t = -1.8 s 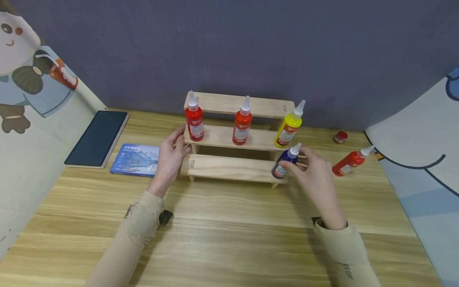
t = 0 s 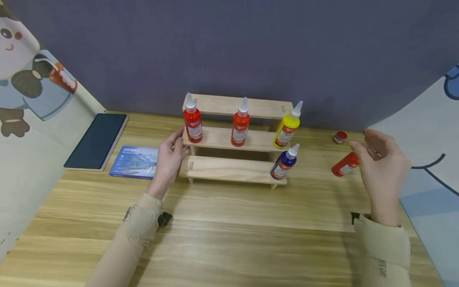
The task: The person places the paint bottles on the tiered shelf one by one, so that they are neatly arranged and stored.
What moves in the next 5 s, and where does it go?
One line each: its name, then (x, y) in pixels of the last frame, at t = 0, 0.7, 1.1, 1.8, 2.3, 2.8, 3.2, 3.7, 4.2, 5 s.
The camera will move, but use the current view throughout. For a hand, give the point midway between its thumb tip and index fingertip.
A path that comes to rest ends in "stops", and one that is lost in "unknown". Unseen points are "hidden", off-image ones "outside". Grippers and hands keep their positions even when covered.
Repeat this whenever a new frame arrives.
red-orange paint bottle with white nozzle: (348, 163) (348, 163) (348, 162) (348, 163) (349, 162) (349, 166) (347, 168) (343, 169) (333, 173) (315, 179)
right hand: (364, 135) (369, 147) (357, 157) (358, 159) (358, 159) (359, 161) (358, 164) (356, 167) (346, 171) (324, 176)

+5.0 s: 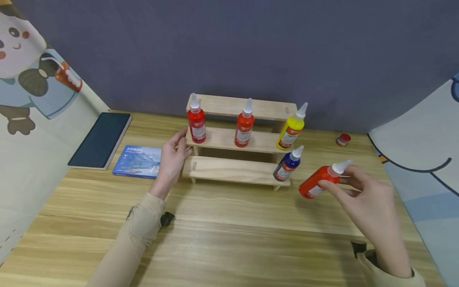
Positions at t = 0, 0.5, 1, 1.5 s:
red-orange paint bottle with white nozzle: (320, 181) (299, 181) (276, 175) (254, 171)
right hand: (329, 178) (307, 177) (279, 172) (256, 166)

